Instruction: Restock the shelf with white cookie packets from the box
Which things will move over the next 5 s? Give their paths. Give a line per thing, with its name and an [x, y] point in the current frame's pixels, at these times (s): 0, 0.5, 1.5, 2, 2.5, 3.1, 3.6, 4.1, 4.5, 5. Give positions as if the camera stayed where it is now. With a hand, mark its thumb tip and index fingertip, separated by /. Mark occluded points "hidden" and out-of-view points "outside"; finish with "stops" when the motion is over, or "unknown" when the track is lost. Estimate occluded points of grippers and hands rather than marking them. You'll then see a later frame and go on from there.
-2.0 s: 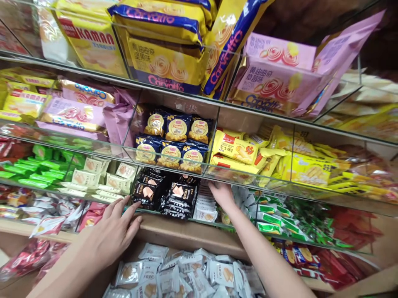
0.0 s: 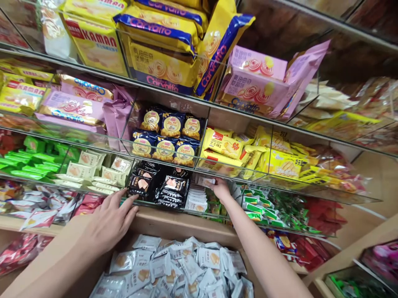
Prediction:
white cookie packet: [206, 181] [196, 183] hidden hidden hidden hidden hidden hidden hidden hidden
white cookie packet: hidden hidden [203, 253] [207, 256] [188, 253] [180, 255] [200, 182] stops
left hand: [136, 208]/[135, 195] [136, 209]/[136, 202] [138, 213]/[132, 217] [152, 236]/[159, 229] unknown
right hand: [207, 181]/[209, 178] [200, 180]/[199, 179] [209, 259]/[204, 258] [210, 269]/[210, 256] [195, 250]/[196, 240] [192, 247]/[189, 244] [204, 180]/[203, 178] [202, 180]/[203, 178] [200, 182]/[207, 175] [192, 257]/[189, 249]

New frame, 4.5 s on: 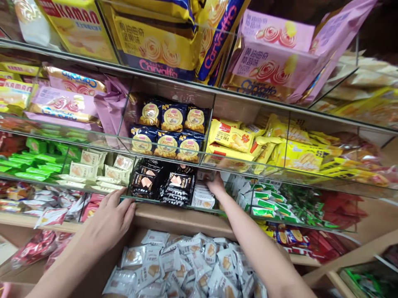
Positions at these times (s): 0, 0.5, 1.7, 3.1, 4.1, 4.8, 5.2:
white cookie packet: hidden hidden [188, 248] [205, 176] [206, 179] stops
white cookie packet: hidden hidden hidden hidden hidden [202, 262] [194, 255]
left hand: [135, 206]/[133, 201] [156, 237]/[167, 230] [173, 232]/[176, 249] [157, 214]/[158, 210] [154, 213]/[160, 207] [175, 260]/[183, 259] [179, 273]/[187, 248]
right hand: [205, 176]/[212, 169] [200, 253]/[196, 245] [204, 239]/[201, 229] [202, 181]/[208, 171] [212, 178]/[214, 174] [200, 277]/[200, 261] [196, 262]/[192, 254]

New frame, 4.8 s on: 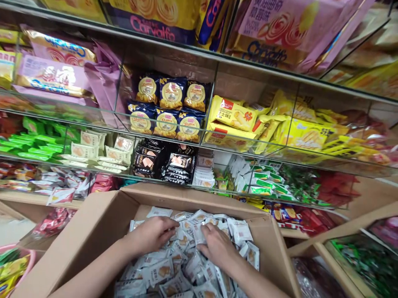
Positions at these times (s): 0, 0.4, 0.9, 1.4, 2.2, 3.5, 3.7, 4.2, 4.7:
white cookie packet: [201, 233] [194, 227] [191, 228] [219, 171] [203, 162] stops
white cookie packet: hidden hidden hidden hidden hidden hidden [220, 256] [192, 227] [190, 230]
left hand: [176, 231]/[183, 230] [180, 241]/[187, 222] [185, 225]/[186, 220] [162, 198]/[166, 190] [162, 194]/[166, 192] [161, 196]/[163, 195] [160, 194]/[164, 192] [190, 228]/[199, 219] [180, 217]/[190, 218]
right hand: [199, 245]/[199, 233] [195, 233]/[191, 227] [201, 218]/[191, 218] [221, 174]/[220, 170] [201, 165]/[208, 161] [216, 278]/[209, 262] [228, 263]/[214, 249] [203, 224]/[201, 222] [196, 237]/[195, 227]

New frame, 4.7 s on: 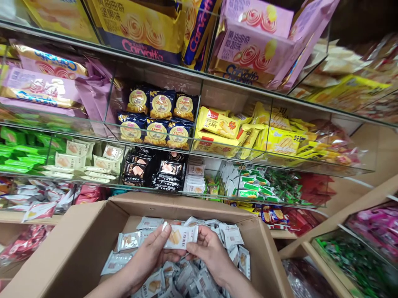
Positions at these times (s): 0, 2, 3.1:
white cookie packet: [181, 237] [195, 173] [195, 173]
left hand: [171, 225]/[181, 226] [163, 280]/[170, 270] [176, 234]/[177, 244]
right hand: [187, 244]/[187, 234] [206, 168]/[207, 167] [177, 247]/[178, 256]

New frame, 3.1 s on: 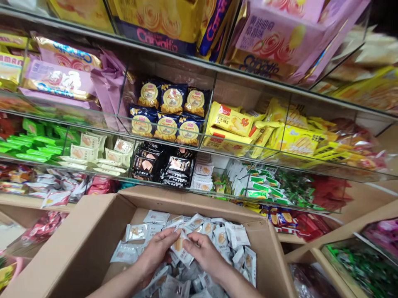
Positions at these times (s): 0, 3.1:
left hand: [183, 228]/[183, 238] [175, 272]/[178, 263]
right hand: [183, 241]/[184, 249] [181, 279]/[177, 251]

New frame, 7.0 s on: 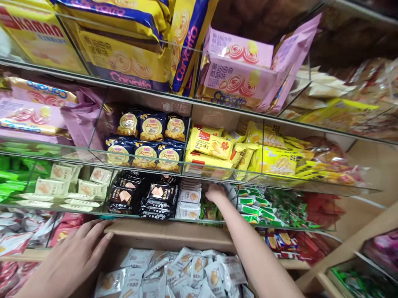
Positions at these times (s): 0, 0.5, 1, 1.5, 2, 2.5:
white cookie packet: hidden hidden hidden [181, 286] [173, 293] outside
left hand: [109, 236]/[109, 224] [109, 243]/[113, 227] outside/[180, 275] [172, 280]/[182, 289] [160, 277]/[166, 263] [167, 294]/[160, 256]

